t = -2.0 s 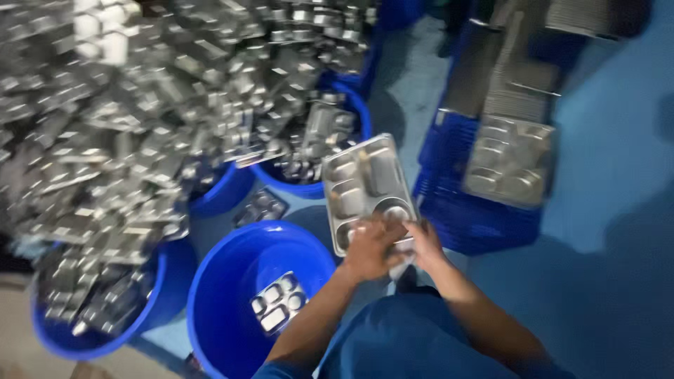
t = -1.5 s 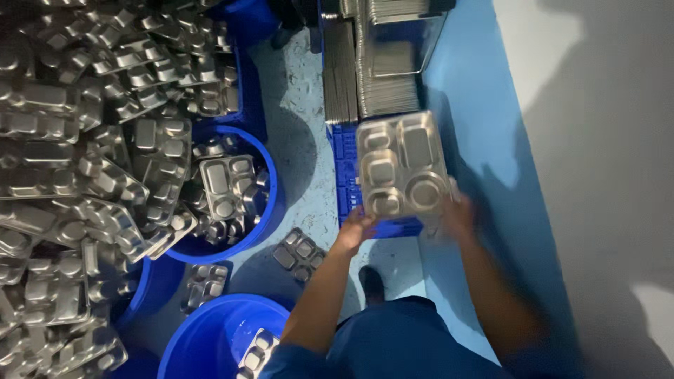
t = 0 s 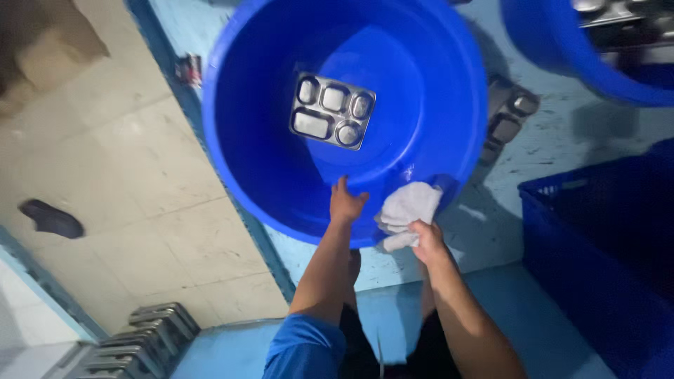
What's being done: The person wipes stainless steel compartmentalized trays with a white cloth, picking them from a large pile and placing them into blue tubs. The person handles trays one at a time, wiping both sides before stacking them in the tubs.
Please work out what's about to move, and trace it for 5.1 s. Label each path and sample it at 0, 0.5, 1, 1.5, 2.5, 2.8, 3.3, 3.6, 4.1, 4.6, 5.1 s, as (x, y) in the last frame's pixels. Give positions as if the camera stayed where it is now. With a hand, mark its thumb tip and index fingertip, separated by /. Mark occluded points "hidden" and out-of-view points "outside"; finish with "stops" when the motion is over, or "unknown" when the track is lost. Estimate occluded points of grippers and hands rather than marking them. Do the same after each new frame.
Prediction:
stainless steel compartment tray: (333, 112) (333, 112) (359, 172) (336, 246) outside outside (237, 364) outside outside outside outside
white cloth: (406, 212) (394, 206) (386, 223) (389, 241) outside outside outside outside outside outside hidden
left hand: (369, 194)/(346, 171) (352, 148)/(335, 123) (385, 203)/(362, 178) (360, 373)/(326, 288) outside outside outside outside outside outside unknown
right hand: (412, 221)/(407, 206) (397, 221)/(401, 202) (406, 202)/(392, 203) (379, 257)/(374, 235) outside outside outside outside outside outside unknown

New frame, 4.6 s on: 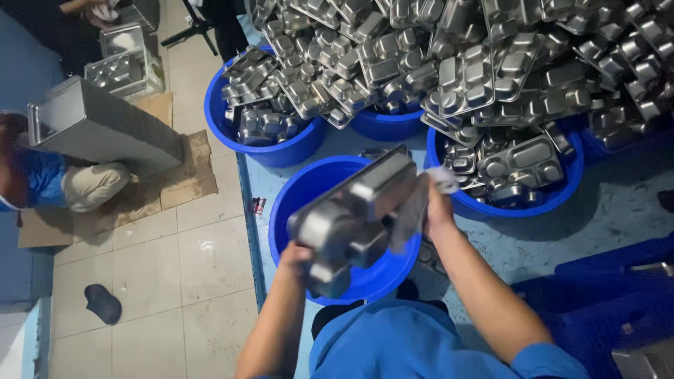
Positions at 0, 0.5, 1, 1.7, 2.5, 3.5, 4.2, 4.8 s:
stainless steel compartment tray: (353, 219) (374, 204) (336, 197) (365, 195) (375, 160) (401, 188) (399, 210) (362, 197)
white cloth: (419, 202) (410, 162) (417, 182) (375, 144) (418, 183) (335, 191) (358, 214) (366, 182)
left hand: (311, 252)/(338, 218) (352, 282)/(381, 203) (280, 250)/(303, 198) (371, 250)/(373, 181) (333, 203)/(310, 161) (334, 191)/(347, 177) (324, 200)/(353, 178) (328, 214)/(327, 173)
right hand: (434, 176)/(417, 171) (403, 166)/(409, 146) (422, 154)/(398, 155) (408, 168)/(391, 143) (410, 183)/(409, 177) (346, 240)/(337, 198) (360, 209)/(349, 199) (366, 223)/(375, 182)

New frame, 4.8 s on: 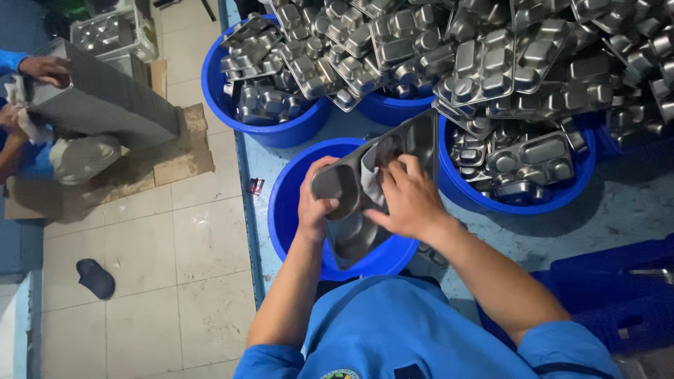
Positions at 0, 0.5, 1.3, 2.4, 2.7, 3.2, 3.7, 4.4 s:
stainless steel compartment tray: (371, 189) (366, 193) (347, 185) (368, 178) (370, 163) (418, 168) (431, 171) (555, 289)
white cloth: (375, 174) (432, 124) (411, 211) (394, 210) (366, 216) (383, 234) (521, 208) (614, 370)
left hand: (336, 204)/(336, 162) (311, 202)/(326, 170) (289, 207)/(299, 168) (320, 201)/(317, 160) (341, 198)/(326, 158) (381, 230)/(379, 172) (368, 192)/(384, 161) (534, 263)/(546, 234)
right hand: (372, 215)/(384, 174) (431, 161)/(443, 128) (447, 203)/(421, 165) (400, 205)/(405, 183) (357, 273)/(367, 230) (368, 242)/(371, 220) (489, 238)/(490, 218) (606, 352)/(601, 346)

